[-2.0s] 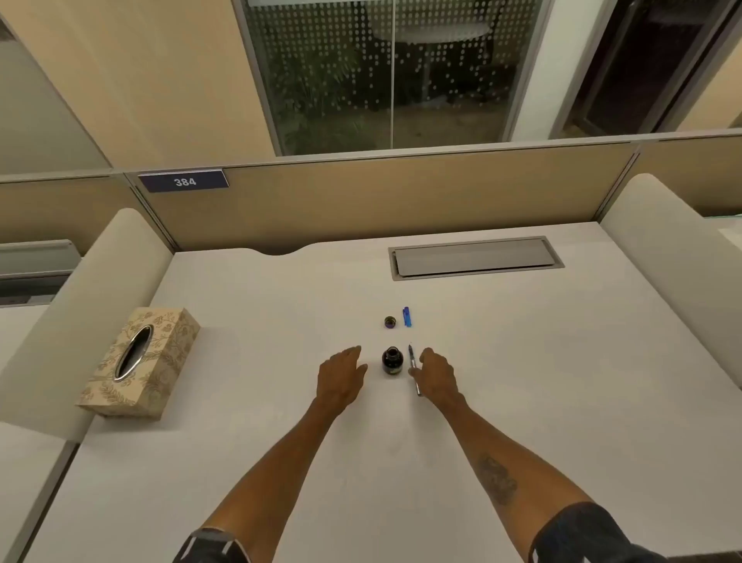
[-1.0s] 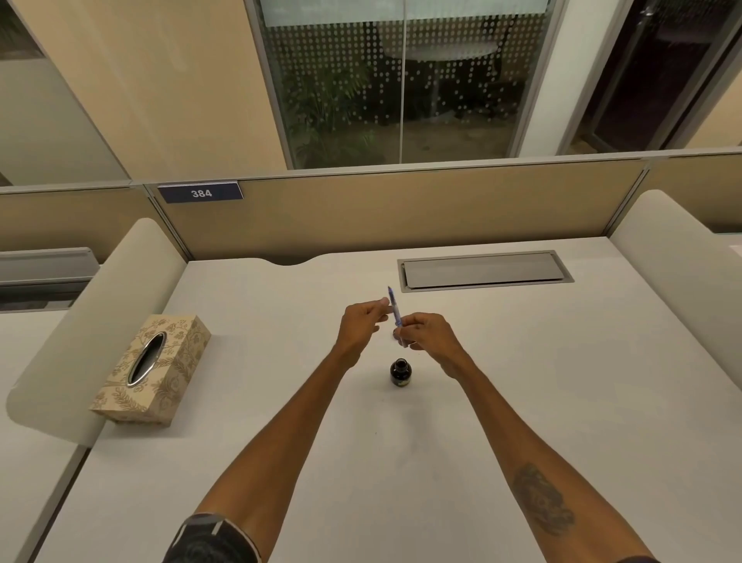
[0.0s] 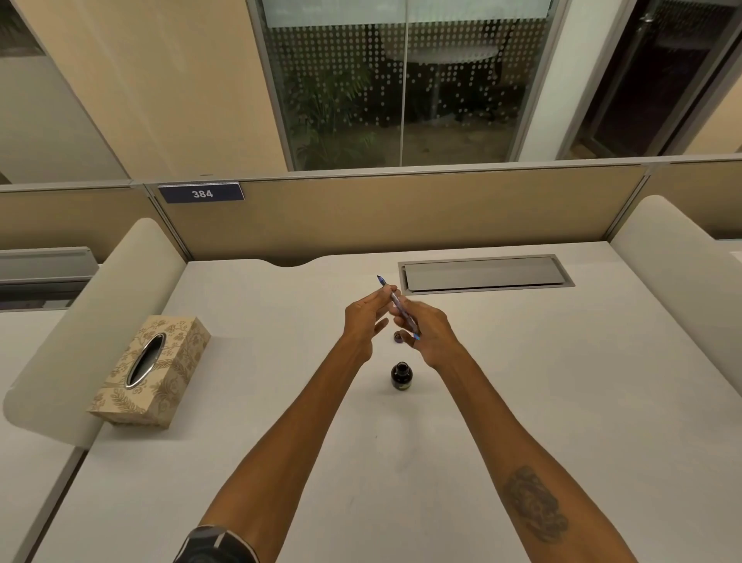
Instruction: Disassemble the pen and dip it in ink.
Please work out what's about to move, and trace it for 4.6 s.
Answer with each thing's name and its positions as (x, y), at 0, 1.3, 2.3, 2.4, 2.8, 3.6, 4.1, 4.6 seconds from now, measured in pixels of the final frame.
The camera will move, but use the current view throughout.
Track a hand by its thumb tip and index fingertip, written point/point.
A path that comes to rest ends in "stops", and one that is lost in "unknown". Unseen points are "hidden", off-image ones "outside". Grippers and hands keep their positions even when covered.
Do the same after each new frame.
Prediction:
pen nib section with ink converter: (391, 294) (390, 295) (389, 299) (394, 302) (415, 315) (419, 354) (413, 355) (409, 355)
silver-blue pen barrel: (409, 322) (406, 324) (424, 327) (436, 324) (457, 328) (446, 341) (434, 343) (428, 344)
left hand: (389, 290)/(397, 292) (386, 292)/(394, 294) (382, 298)/(391, 296) (384, 303)/(393, 303) (403, 328)/(402, 328) (380, 366)/(386, 355) (405, 374)/(400, 355) (407, 363)/(404, 356)
right hand: (402, 298)/(394, 305) (397, 302)/(389, 306) (412, 314)/(409, 317) (418, 315)/(415, 316) (442, 314)/(438, 314) (435, 339)/(431, 340) (422, 340)/(420, 342) (415, 342)/(416, 342)

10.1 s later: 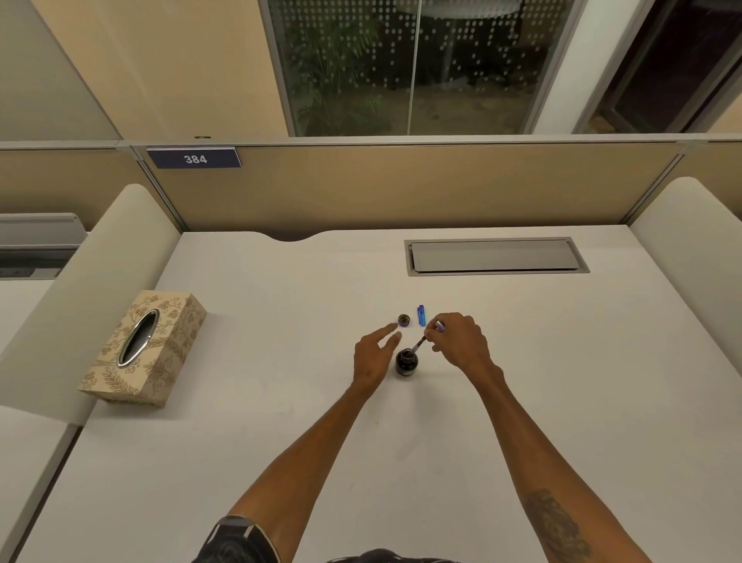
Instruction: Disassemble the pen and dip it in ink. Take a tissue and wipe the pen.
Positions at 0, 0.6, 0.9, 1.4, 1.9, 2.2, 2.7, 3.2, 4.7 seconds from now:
pen nib section with ink converter: (420, 344) (425, 345) (428, 345) (434, 342) (412, 321) (399, 318) (312, 336) (207, 365) (131, 367)
silver-blue pen barrel: (441, 326) (450, 329) (457, 331) (479, 339) (463, 355) (449, 351) (394, 338) (290, 337) hidden
left hand: (398, 335)/(395, 326) (384, 343)/(383, 338) (385, 345)/(384, 341) (378, 347)/(384, 348) (412, 323)/(411, 313) (392, 312)/(396, 308) (302, 324)/(309, 320) (195, 354)/(205, 353) (121, 352)/(131, 362)
right hand: (429, 331)/(429, 337) (440, 331)/(437, 341) (445, 333)/(443, 340) (462, 339)/(455, 340) (443, 341)/(435, 335) (430, 333)/(421, 330) (377, 315)/(362, 316) (258, 327)/(254, 318) (139, 327)/(143, 326)

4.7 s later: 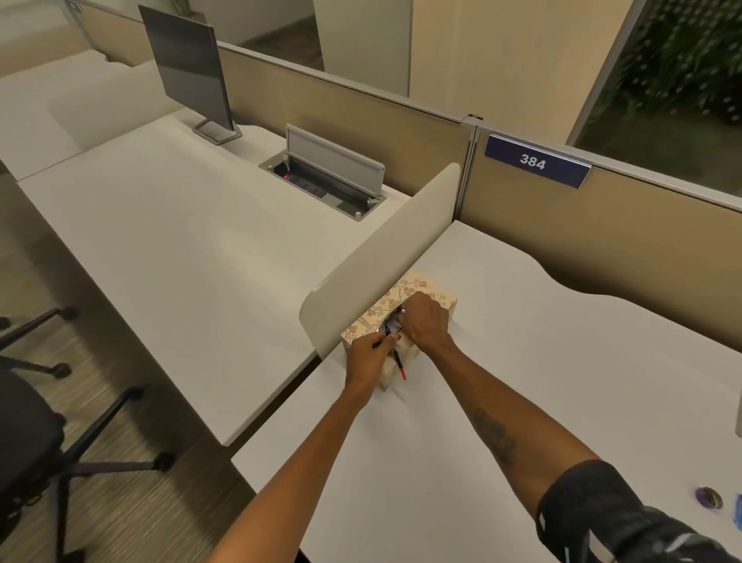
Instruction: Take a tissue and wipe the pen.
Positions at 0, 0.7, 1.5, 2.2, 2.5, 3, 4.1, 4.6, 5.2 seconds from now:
pen nib section with ink converter: (395, 354) (395, 356) (394, 356) (394, 357) (394, 356) (393, 355) (430, 343) (582, 373) outside
silver-blue pen barrel: hidden hidden (400, 310) (411, 312) (407, 312) (407, 305) (548, 316) (704, 429) outside
white tissue: hidden hidden hidden (393, 325) (393, 324) (397, 323) (490, 303) (641, 347) outside
left hand: (394, 334)/(397, 349) (391, 336)/(395, 345) (390, 335)/(395, 347) (391, 337)/(393, 353) (391, 336)/(394, 351) (391, 335)/(395, 350) (430, 324)/(437, 335) (591, 348)/(597, 354) outside
right hand: (411, 313)/(411, 313) (411, 314)/(406, 313) (402, 324)/(403, 326) (407, 321)/(401, 313) (401, 320)/(397, 310) (406, 313)/(400, 314) (531, 309)/(525, 297) (676, 379)/(681, 359) outside

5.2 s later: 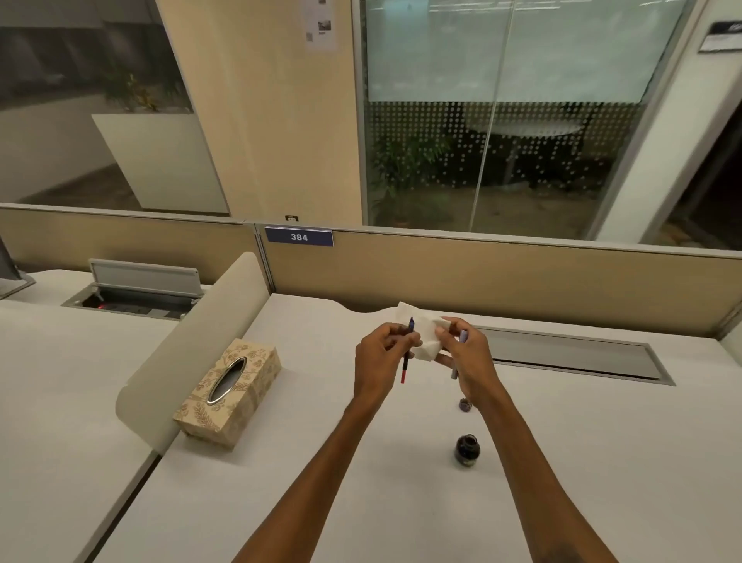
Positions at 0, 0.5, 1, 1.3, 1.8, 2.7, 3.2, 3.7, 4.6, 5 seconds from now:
pen nib section with ink converter: (407, 349) (439, 351) (448, 354) (453, 355) (467, 355) (473, 345) (480, 349) (456, 344) (453, 337) (463, 345)
silver-blue pen barrel: (459, 353) (489, 354) (500, 355) (505, 357) (504, 349) (505, 316) (500, 317) (519, 331) (516, 349) (522, 339)
white tissue: (422, 330) (442, 322) (452, 322) (460, 320) (463, 306) (461, 295) (463, 297) (489, 299) (460, 332) (479, 343)
left hand: (413, 336)/(411, 333) (444, 331)/(448, 337) (453, 335)/(455, 337) (460, 337)/(458, 336) (474, 334)/(468, 332) (478, 328)/(476, 322) (488, 330)/(479, 322) (464, 334)/(456, 332) (454, 329)/(448, 321) (467, 335)/(463, 327)
right hand: (439, 330)/(436, 323) (473, 323)/(460, 324) (488, 318)/(470, 319) (486, 332)/(474, 324) (482, 323)/(471, 323) (480, 301)/(490, 280) (480, 302)/(497, 281) (498, 309)/(504, 301) (491, 330)/(482, 330) (477, 333)/(473, 348)

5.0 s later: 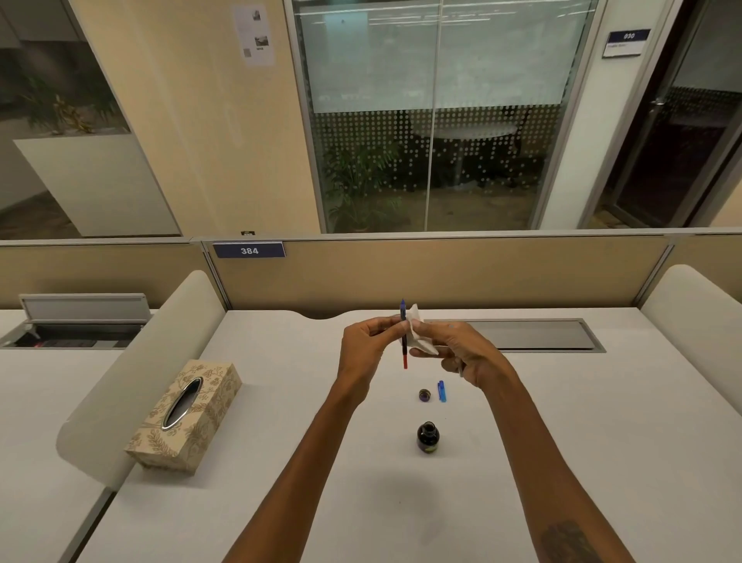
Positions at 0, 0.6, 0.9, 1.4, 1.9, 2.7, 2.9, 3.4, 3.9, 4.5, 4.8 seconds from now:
pen nib section with ink converter: (403, 334) (413, 328) (415, 332) (414, 333) (411, 334) (408, 321) (411, 309) (410, 303) (405, 304) stops
silver-blue pen barrel: (454, 323) (460, 308) (458, 308) (456, 311) (457, 313) (466, 318) (458, 325) (439, 341) (448, 360) (442, 352) (444, 349)
white tissue: (419, 331) (421, 305) (422, 305) (418, 306) (418, 310) (428, 318) (418, 324) (397, 348) stops
left hand: (405, 325)/(403, 318) (417, 317)/(411, 312) (423, 318)/(416, 317) (422, 319)/(415, 321) (423, 322)/(411, 325) (414, 308)/(410, 309) (407, 296)/(408, 295) (404, 294)/(410, 290) (396, 296)/(406, 292) (397, 302)/(399, 294) (393, 298)/(395, 291)
right hand: (414, 322)/(415, 337) (423, 305)/(422, 299) (420, 309)/(420, 299) (422, 308)/(417, 302) (425, 311)/(418, 307) (430, 312)/(429, 301) (420, 320)/(414, 317) (397, 330)/(402, 326) (445, 323)/(437, 343) (435, 338)/(430, 334) (434, 338)/(429, 334)

